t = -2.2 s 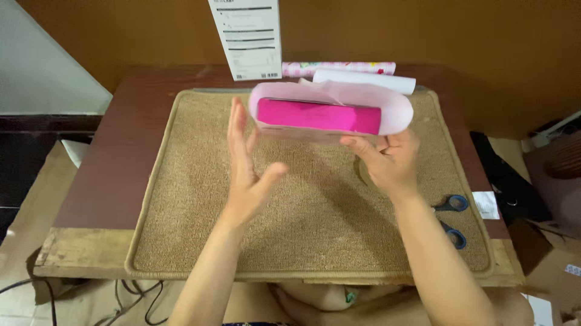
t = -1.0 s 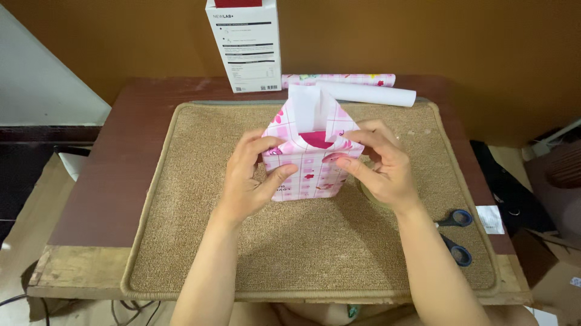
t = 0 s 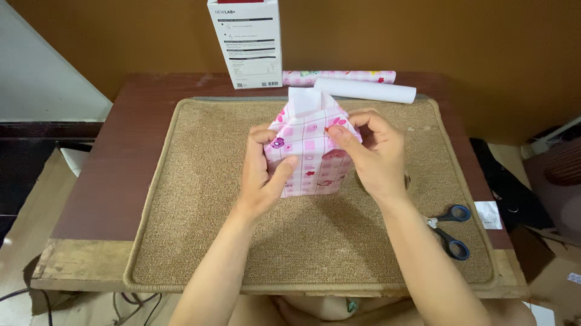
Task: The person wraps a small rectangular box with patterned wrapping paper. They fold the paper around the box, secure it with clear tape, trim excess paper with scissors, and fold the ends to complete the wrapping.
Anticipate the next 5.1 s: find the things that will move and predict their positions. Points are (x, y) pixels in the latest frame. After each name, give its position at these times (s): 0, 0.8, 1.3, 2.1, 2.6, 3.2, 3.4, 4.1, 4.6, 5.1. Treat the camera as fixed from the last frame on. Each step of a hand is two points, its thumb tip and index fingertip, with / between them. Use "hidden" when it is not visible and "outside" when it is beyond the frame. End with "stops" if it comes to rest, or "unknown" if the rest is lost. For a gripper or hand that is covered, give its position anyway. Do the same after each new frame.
box in pink patterned wrapping paper: (310, 152) (272, 135) (281, 131) (297, 135) (308, 137) (293, 128) (303, 138) (297, 131) (252, 113) (287, 125)
left hand: (293, 159)/(279, 139) (225, 120)/(233, 116) (235, 126)/(236, 120) (287, 141)/(272, 121) (306, 160)/(295, 134) (293, 159)/(273, 130) (294, 157)/(275, 137) (294, 156)/(274, 136) (236, 124)/(228, 106) (271, 134)/(266, 118)
right hand: (335, 132)/(340, 129) (323, 162)/(331, 121) (341, 169)/(334, 159) (347, 175)/(337, 160) (348, 180)/(340, 160) (354, 179)/(354, 156) (369, 125)/(381, 110) (265, 194)/(291, 161) (366, 152)/(369, 135) (335, 163)/(331, 149)

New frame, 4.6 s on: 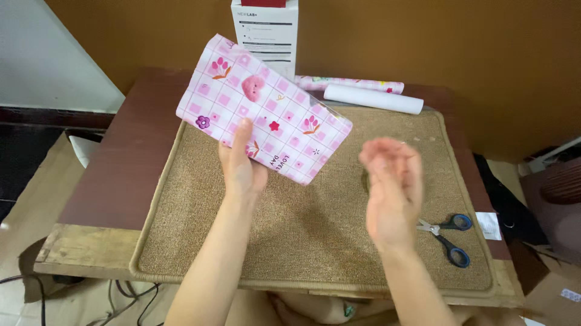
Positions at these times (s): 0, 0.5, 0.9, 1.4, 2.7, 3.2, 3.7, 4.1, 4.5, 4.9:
box in pink patterned wrapping paper: (263, 113) (297, 127) (298, 127) (294, 127) (263, 139) (263, 152) (303, 165) (316, 148) (321, 150) (321, 152)
left hand: (248, 123)/(240, 106) (282, 134)/(277, 119) (295, 141)/(286, 123) (290, 140)/(281, 122) (234, 161)/(263, 121) (233, 176)/(268, 117) (274, 172)/(290, 129) (293, 159)/(245, 118) (301, 161)/(292, 135) (299, 158)/(295, 139)
right hand: (375, 156)/(378, 140) (342, 167)/(338, 152) (339, 169)/(337, 155) (337, 170)/(333, 157) (322, 192)/(305, 171) (341, 175)/(340, 185) (336, 142)/(358, 115) (350, 151)/(368, 125) (354, 153)/(360, 131) (351, 153)/(355, 133)

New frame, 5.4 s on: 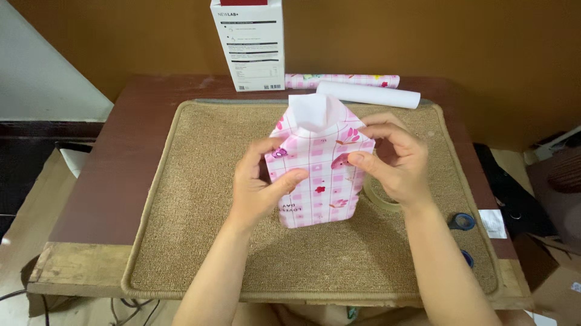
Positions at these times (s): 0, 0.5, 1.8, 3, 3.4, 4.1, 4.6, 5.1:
box in pink patterned wrapping paper: (318, 170) (314, 172) (318, 177) (309, 180) (314, 183) (319, 186) (319, 193) (324, 191)
left hand: (303, 175)/(287, 149) (303, 179)/(284, 156) (308, 183)/(289, 154) (299, 174)/(263, 129) (305, 180)/(281, 159) (304, 195)/(311, 173) (308, 191)/(301, 183) (307, 182)/(296, 191)
right hand: (351, 156)/(355, 137) (348, 140)/(352, 147) (345, 150)/(331, 128) (356, 180)/(335, 135) (351, 171)/(342, 150) (351, 180)/(341, 175) (345, 193)/(345, 180) (347, 176)/(362, 189)

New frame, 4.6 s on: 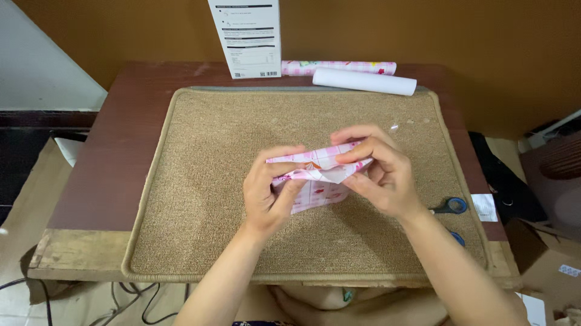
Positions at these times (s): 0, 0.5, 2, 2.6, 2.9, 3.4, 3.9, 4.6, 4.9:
box in pink patterned wrapping paper: (316, 177) (321, 176) (308, 177) (317, 119) (287, 121) (285, 126) (290, 129) (288, 129) (284, 128)
left hand: (304, 176)/(298, 167) (303, 167)/(293, 177) (289, 158)/(285, 147) (255, 164)/(293, 149) (288, 160)/(287, 141) (283, 168)/(283, 144) (305, 192)/(287, 152) (303, 190)/(285, 151) (293, 177)/(280, 148)
right hand: (342, 178)/(342, 164) (344, 161)/(359, 174) (310, 199)/(303, 143) (323, 151)/(318, 144) (304, 187)/(304, 163) (301, 183)/(301, 148) (308, 186)/(315, 128) (307, 170)/(313, 129) (311, 164)/(333, 117)

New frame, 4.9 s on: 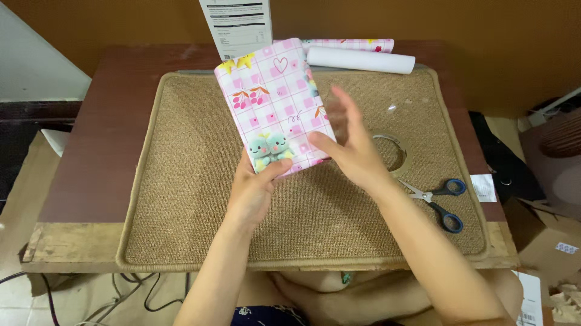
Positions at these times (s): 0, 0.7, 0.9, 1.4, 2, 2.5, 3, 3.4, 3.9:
box in pink patterned wrapping paper: (275, 109) (276, 109) (274, 108) (277, 112) (273, 117) (281, 124) (273, 145) (272, 155) (280, 162)
left hand: (286, 161)/(272, 131) (278, 151)/(274, 130) (278, 152)/(273, 131) (277, 152)/(273, 132) (273, 177)/(242, 124) (300, 197)/(260, 147) (305, 195)/(273, 152) (309, 191)/(287, 164) (306, 168)/(287, 148)
right hand: (305, 147)/(327, 96) (306, 175)/(311, 169) (303, 175)/(303, 154) (301, 170)/(309, 140) (308, 169)/(310, 149) (314, 162)/(316, 148) (317, 170)/(317, 164) (326, 166)/(322, 163) (323, 164)/(323, 163)

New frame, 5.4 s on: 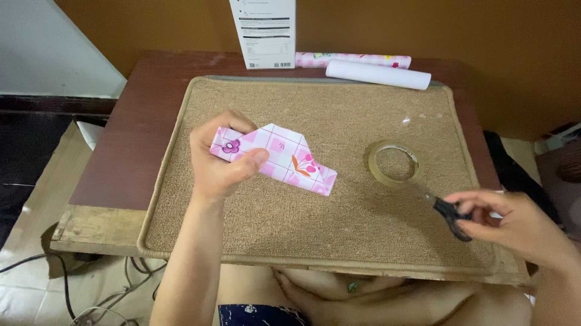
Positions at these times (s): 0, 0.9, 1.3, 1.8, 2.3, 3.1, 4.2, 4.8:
box in pink patterned wrapping paper: (272, 158) (300, 184) (302, 185) (306, 189) (311, 192) (316, 197) (306, 196) (311, 176)
scissors with black and blue handles: (441, 207) (378, 205) (371, 201) (366, 201) (365, 202) (365, 205) (365, 170) hidden
left hand: (262, 155)/(253, 144) (291, 180)/(282, 168) (294, 181)/(285, 169) (300, 184)/(289, 171) (304, 188)/(295, 173) (308, 194)/(302, 178) (300, 194)/(296, 176) (311, 182)/(295, 168)
right hand: (457, 227)/(443, 203) (399, 234)/(376, 203) (409, 221)/(374, 200) (402, 224)/(372, 202) (392, 223)/(371, 203) (391, 226)/(367, 207) (377, 192)/(367, 177) (334, 173)/(334, 171)

